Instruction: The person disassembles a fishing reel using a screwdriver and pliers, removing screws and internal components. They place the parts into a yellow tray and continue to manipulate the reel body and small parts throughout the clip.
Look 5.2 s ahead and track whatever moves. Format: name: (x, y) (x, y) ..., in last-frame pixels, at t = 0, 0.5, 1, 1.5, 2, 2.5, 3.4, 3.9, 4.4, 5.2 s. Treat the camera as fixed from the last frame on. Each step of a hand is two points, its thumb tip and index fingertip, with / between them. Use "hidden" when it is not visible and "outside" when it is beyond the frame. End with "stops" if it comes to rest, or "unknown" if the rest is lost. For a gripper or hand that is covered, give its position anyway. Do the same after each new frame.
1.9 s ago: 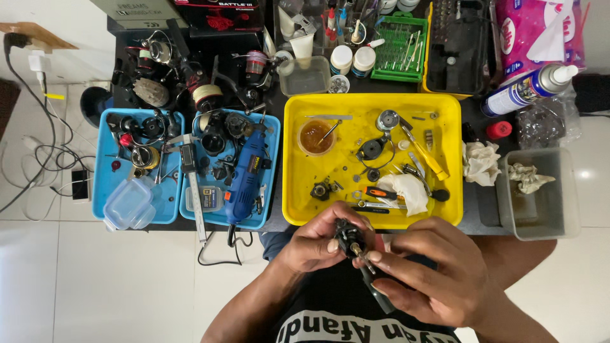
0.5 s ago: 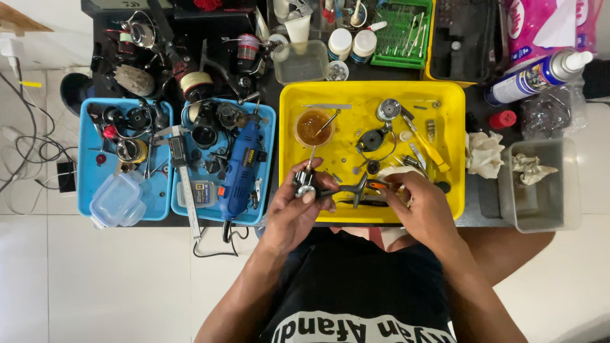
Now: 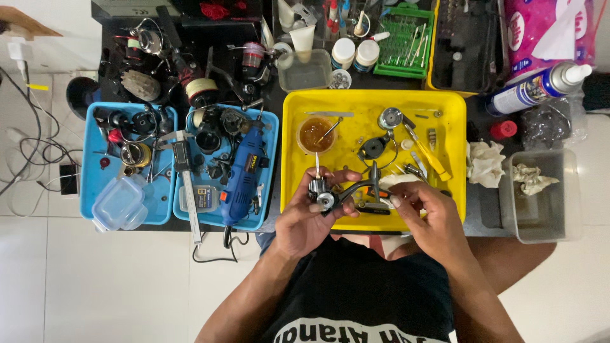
black fishing reel body: (329, 197) (338, 200) (299, 186) (297, 185) (289, 184) (290, 184) (293, 183) stops
black reel side cover: (321, 193) (321, 193) (321, 193) (321, 193) (317, 191) (318, 191) (386, 198) (403, 215) (383, 206) (376, 204)
left hand: (317, 208)/(327, 174) (314, 184)/(336, 182) (271, 170)/(290, 163) (262, 170)/(291, 160) (249, 173)/(283, 158) (248, 172)/(284, 158) (250, 172)/(287, 157) stops
right hand: (391, 199)/(393, 192) (401, 200)/(399, 193) (401, 199)/(402, 191) (379, 198)/(380, 189) (321, 203)/(323, 180) (319, 202)/(326, 182) (395, 207)/(376, 182) (408, 237)/(386, 199) (376, 215)/(362, 198) (378, 220)/(361, 196)

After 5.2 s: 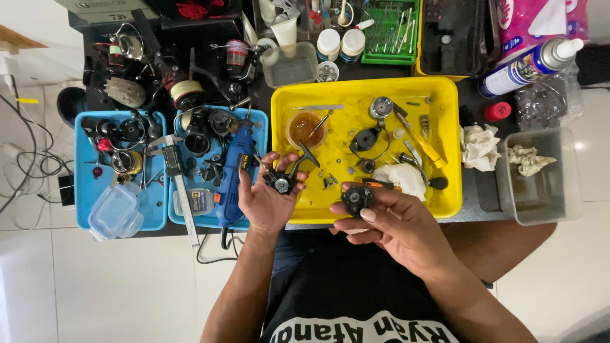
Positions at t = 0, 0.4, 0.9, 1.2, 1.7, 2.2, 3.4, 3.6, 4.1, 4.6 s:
black fishing reel body: (283, 181) (283, 182) (283, 182) (283, 181) (277, 182) (279, 182) (296, 185) (301, 185) (305, 180) (300, 175)
black reel side cover: (356, 199) (351, 208) (349, 215) (345, 221) (337, 181) (303, 189) hidden hidden hidden hidden
white tissue sheet: (403, 179) (403, 179) (403, 179) (403, 179) (403, 179) (403, 179) (387, 178) (390, 177) (395, 179) (448, 173)
left hand: (238, 173)/(276, 157) (243, 172)/(277, 158) (243, 172)/(277, 158) (242, 172)/(276, 158) (231, 176)/(268, 156) (234, 174)/(273, 155) (278, 183)/(286, 168) (285, 176)/(292, 168) stops
right hand: (364, 215)/(347, 191) (362, 225)/(349, 192) (359, 235)/(347, 200) (354, 239)/(343, 208) (346, 193)/(344, 176) (300, 189)/(303, 185) (401, 181)/(398, 170) (404, 177)/(402, 166) (402, 181)/(406, 175) (464, 172)/(473, 164)

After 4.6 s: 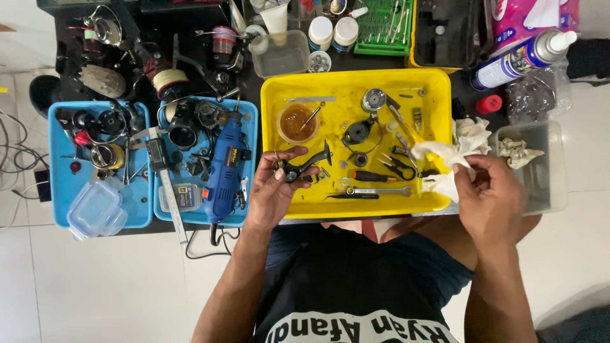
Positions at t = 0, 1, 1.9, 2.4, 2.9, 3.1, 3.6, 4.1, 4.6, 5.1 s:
white tissue sheet: (442, 167) (424, 156) (406, 148) (401, 145) (397, 137) (398, 138) (396, 147) (397, 154) stops
left hand: (282, 173)/(284, 159) (277, 176)/(276, 164) (273, 177)/(283, 161) (275, 178)/(284, 163) (275, 180)/(284, 165) (275, 181)/(283, 166) (277, 183)/(285, 168) (281, 185)/(287, 168) (281, 186)/(287, 170) (284, 190)/(290, 174)
right hand: (459, 166)/(467, 159) (426, 157)/(449, 133) (392, 182)/(395, 170) (379, 179)/(387, 159) (364, 166)/(378, 149) (367, 170)/(383, 147) (376, 182)/(382, 170) (364, 195)/(366, 183) (360, 195)/(366, 190) (358, 196)/(367, 192)

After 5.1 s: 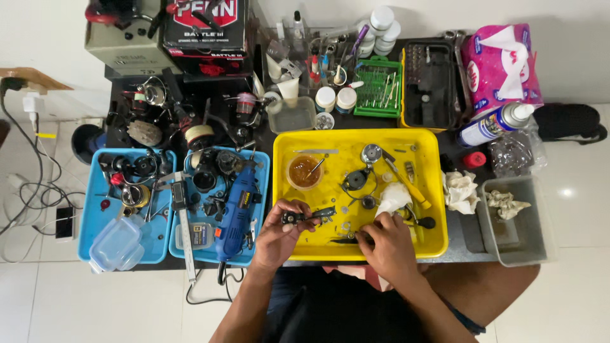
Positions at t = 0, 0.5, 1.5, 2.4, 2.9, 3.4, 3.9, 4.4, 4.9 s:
left hand: (289, 226)/(295, 212) (300, 227)/(303, 214) (302, 237)/(306, 221) (275, 221)/(281, 207) (277, 223)/(282, 208) (280, 222)/(285, 208) (284, 223)/(289, 209) (273, 206)/(292, 208) (288, 210)/(292, 195)
right hand: (357, 236)/(365, 233) (357, 234)/(365, 235) (352, 230)/(360, 227) (363, 224)/(365, 221) (361, 223)/(362, 217) (325, 223)/(324, 211) (325, 223)/(330, 214) (328, 224)/(335, 213) (331, 224)/(341, 215)

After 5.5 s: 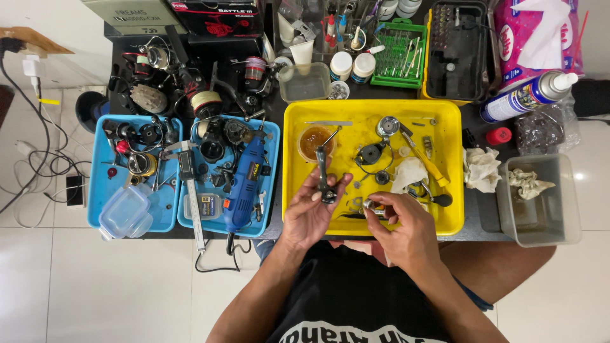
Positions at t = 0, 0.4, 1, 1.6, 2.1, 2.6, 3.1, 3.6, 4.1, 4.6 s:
black fishing reel body: (326, 188) (352, 206) (361, 210) (363, 212) (362, 211) (365, 212) (365, 213) (310, 191) (297, 194) (302, 198)
small silver cylindrical bearing: (372, 205) (387, 217) (388, 225) (383, 221) (376, 220) (375, 221) (375, 223) (315, 197) (302, 200) (307, 202)
left hand: (320, 195)/(326, 163) (352, 217)/(346, 191) (366, 226)/(356, 201) (369, 227)/(361, 203) (367, 226)/(359, 202) (363, 224)/(363, 197) (363, 225)/(363, 200) (304, 198)/(306, 176) (289, 202)/(295, 178) (295, 203)/(300, 180)
right hand: (361, 212)/(371, 196) (390, 226)/(396, 210) (387, 229)/(393, 218) (381, 229)/(389, 217) (381, 237)/(391, 218) (380, 235)/(393, 218) (385, 232)/(394, 217) (400, 204)/(406, 195) (354, 198)/(353, 188) (332, 201)/(329, 185)

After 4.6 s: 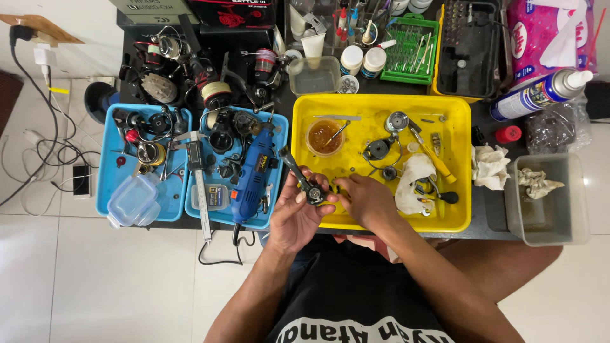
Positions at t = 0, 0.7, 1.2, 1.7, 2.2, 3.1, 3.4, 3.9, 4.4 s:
black fishing reel body: (310, 191) (339, 196) (364, 207) (366, 210) (366, 212) (362, 209) (363, 209) (360, 207) (358, 205)
small silver cylindrical bearing: (315, 194) (345, 201) hidden hidden hidden hidden hidden hidden hidden
small round black bearing cap: hidden (387, 212) (389, 220) (379, 223) (379, 225) (376, 225) (375, 226) (370, 226) (370, 222)
left hand: (303, 195)/(308, 172) (332, 202)/(336, 179) (360, 214)/(361, 186) (360, 216)/(367, 186) (359, 219)/(366, 190) (370, 231)/(361, 195) (369, 226)/(362, 192) (366, 224)/(366, 194) (365, 220)/(365, 191)
right hand: (338, 195)/(336, 180) (382, 224)/(383, 204) (389, 230)/(389, 207) (380, 233)/(376, 209) (382, 235)/(379, 209) (376, 229)/(373, 201) (377, 228)/(373, 204) (377, 227)/(370, 216) (376, 222)/(370, 211)

